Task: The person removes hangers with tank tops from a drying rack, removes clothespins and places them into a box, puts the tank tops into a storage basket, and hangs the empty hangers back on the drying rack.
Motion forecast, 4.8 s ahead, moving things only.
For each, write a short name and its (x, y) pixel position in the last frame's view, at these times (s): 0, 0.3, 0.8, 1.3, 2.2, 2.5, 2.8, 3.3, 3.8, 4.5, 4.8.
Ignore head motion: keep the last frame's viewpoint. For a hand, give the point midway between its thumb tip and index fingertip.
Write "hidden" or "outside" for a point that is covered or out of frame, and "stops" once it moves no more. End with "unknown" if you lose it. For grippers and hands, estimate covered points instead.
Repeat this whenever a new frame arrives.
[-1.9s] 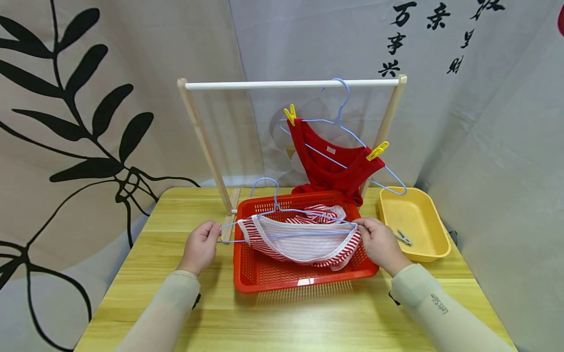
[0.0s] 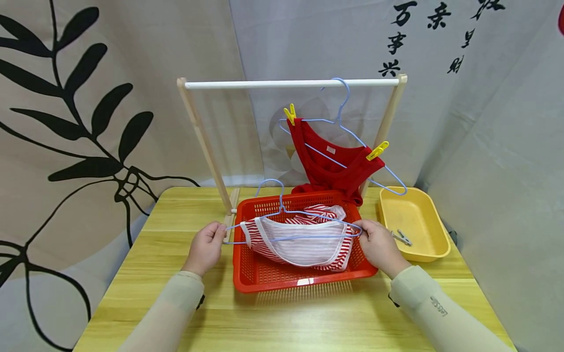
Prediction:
light blue wire hanger: (287, 222) (290, 222) (296, 225) (302, 227) (312, 227) (314, 227) (318, 226) (323, 224) (330, 223) (337, 221) (340, 220)
left hand: (220, 231) (222, 231) (229, 230) (237, 226) (254, 231) stops
right hand: (352, 229) (349, 231) (341, 230) (345, 230) (348, 227) (350, 227) (353, 227) (360, 227) (367, 226) (373, 226) (375, 225)

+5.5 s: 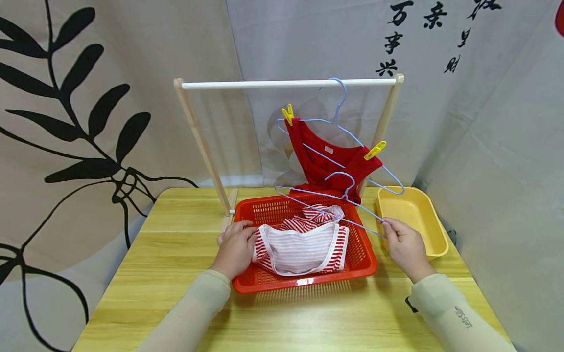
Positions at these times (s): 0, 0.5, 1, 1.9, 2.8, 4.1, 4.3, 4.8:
light blue wire hanger: (340, 206) (334, 204) (329, 196) (315, 174) (300, 140) (258, 126) (251, 126) (235, 125)
right hand: (376, 223) (372, 220) (367, 215) (354, 197) (337, 170) (295, 153) (287, 152) (275, 151)

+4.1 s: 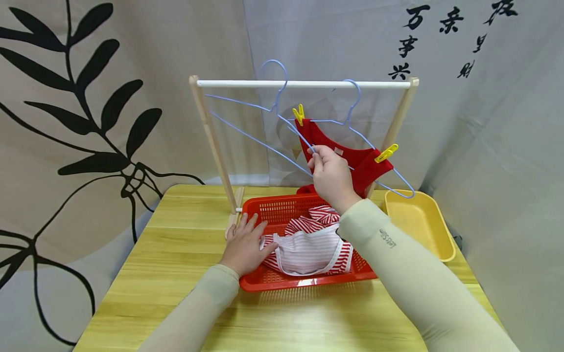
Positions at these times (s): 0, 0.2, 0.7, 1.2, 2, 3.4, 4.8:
light blue wire hanger: (270, 125) (263, 125) (248, 124) (235, 127) (222, 128) (222, 136) (232, 140)
right hand: (306, 153) (298, 153) (286, 150) (273, 153) (259, 152) (261, 175) (324, 210)

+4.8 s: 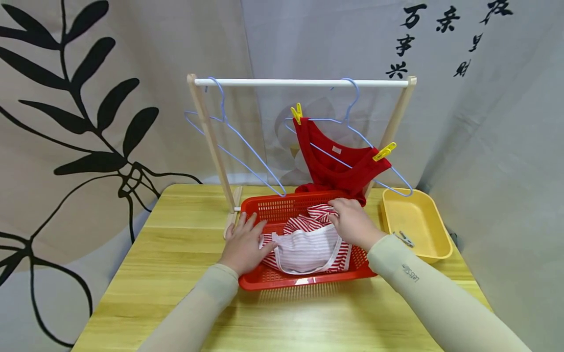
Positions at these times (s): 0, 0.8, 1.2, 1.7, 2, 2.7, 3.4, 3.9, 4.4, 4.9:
left hand: (266, 232) (266, 233) (266, 232) (268, 221) (274, 210) (289, 178) (296, 145) (295, 129) (295, 127) (293, 132)
right hand: (323, 209) (350, 215) (348, 226) stops

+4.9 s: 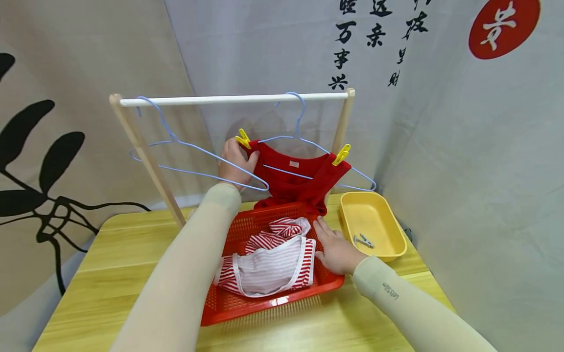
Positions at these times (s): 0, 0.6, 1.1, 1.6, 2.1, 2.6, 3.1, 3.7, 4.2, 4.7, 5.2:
light blue wire hanger: (299, 156) (302, 155) (303, 155) (305, 153) (309, 150) (316, 152) (314, 163) (303, 186) (296, 199) (294, 204) (290, 221)
red tank top with yellow clothespins: (294, 182) (297, 181) (297, 181) (298, 179) (301, 177) (305, 177) (304, 183) (297, 199) (292, 209) (291, 213) (286, 221)
left hand: (244, 146) (244, 147) (248, 147) (249, 144) (251, 142) (256, 139) (255, 149) (245, 174) (239, 190) (236, 202) (227, 222)

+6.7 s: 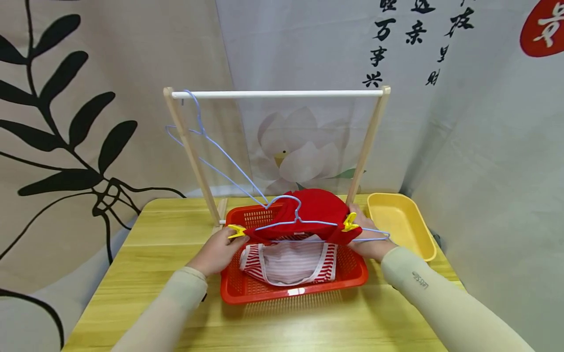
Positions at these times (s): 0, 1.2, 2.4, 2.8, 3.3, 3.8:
light blue wire hanger: (299, 230) (291, 235) (288, 245) stops
red tank top with yellow clothespins: (304, 216) (302, 218) (298, 229) stops
left hand: (244, 237) (239, 241) (234, 244) stops
right hand: (333, 219) (332, 204) (324, 219) (310, 213) (313, 218) (315, 204)

